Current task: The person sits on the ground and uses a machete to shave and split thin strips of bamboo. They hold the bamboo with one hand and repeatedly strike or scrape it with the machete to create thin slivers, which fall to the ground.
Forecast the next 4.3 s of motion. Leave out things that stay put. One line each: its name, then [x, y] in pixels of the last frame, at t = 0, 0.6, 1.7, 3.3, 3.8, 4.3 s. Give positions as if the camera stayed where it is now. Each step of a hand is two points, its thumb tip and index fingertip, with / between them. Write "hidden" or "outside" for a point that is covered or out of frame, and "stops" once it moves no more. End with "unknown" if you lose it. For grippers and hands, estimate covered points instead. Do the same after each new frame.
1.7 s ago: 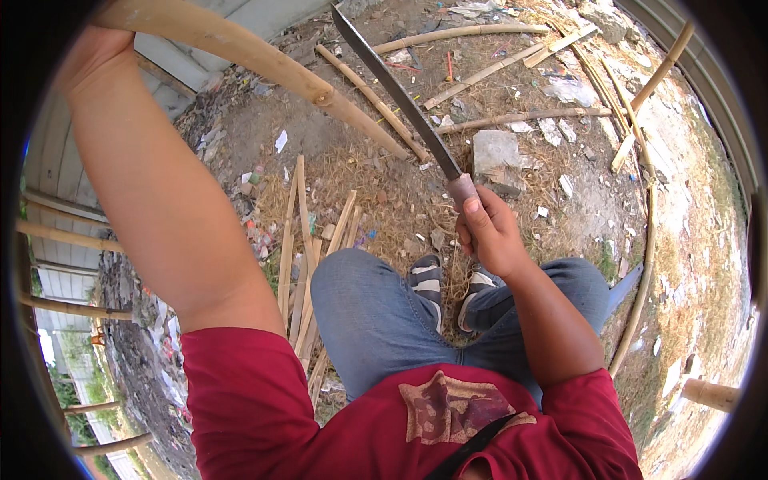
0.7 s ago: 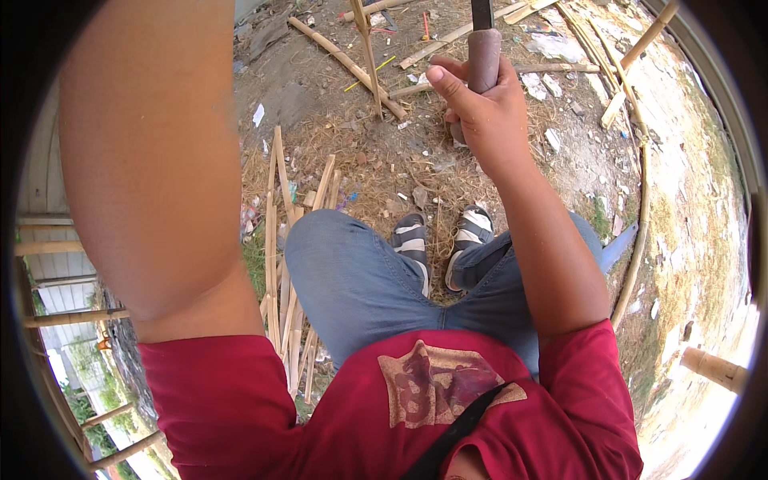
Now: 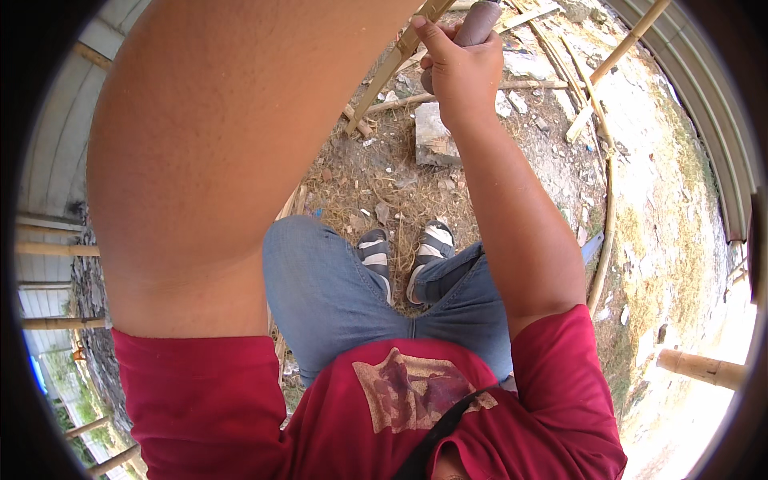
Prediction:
machete with brown handle: [481, 17] [604, 72] [483, 108] [267, 129] [301, 129] [316, 134]
long flat split bamboo strip: [412, 37] [444, 88] [256, 136] hidden hidden [216, 117]
left hand: [460, 11]/[444, 9] [235, 164]/[240, 167] [83, 271]/[87, 237] unknown
right hand: [414, 21]/[441, 36] [546, 53]/[543, 68] [503, 92]/[491, 105] [315, 201]/[317, 184] [330, 192]/[335, 177] [325, 203]/[331, 191]

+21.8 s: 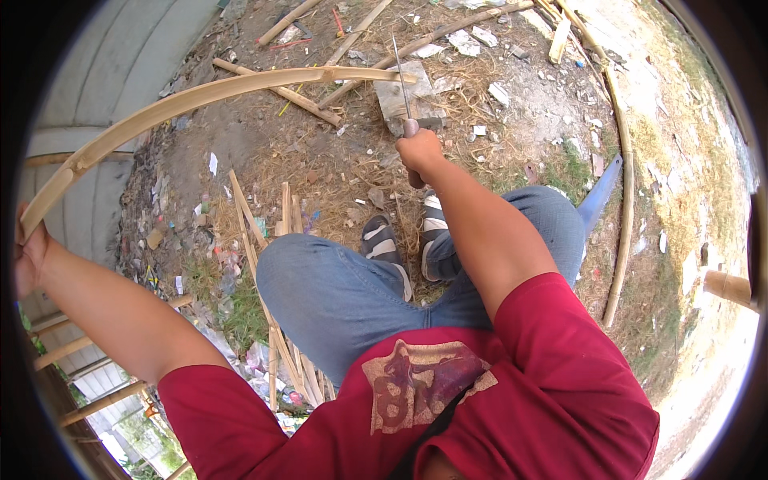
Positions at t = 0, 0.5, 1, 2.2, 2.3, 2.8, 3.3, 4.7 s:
machete with brown handle: [404, 96] [404, 99] [420, 104] [309, 44] [297, 40] outside [287, 6] [362, 0]
long flat split bamboo strip: hidden hidden [189, 104] [219, 143] [205, 193] [259, 106] [281, 90] [299, 88]
right hand: [398, 144]/[405, 141] [400, 145]/[406, 145] [407, 150]/[414, 149] [313, 121]/[322, 119] [293, 119]/[305, 115] [301, 39]/[312, 43] [280, 65]/[296, 67] [388, 58]/[409, 51]

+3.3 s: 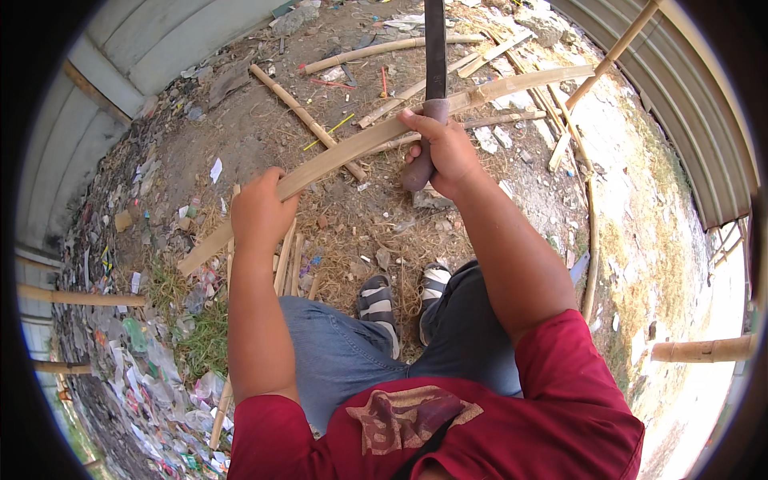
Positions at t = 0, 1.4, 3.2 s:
machete with brown handle: [436, 66] [459, 85] [366, 121]
left hand: [298, 192]/[282, 176] [317, 193]/[299, 199] [350, 186]/[335, 194]
right hand: [407, 112]/[408, 119] [461, 142]/[474, 141] [429, 179]/[434, 172]

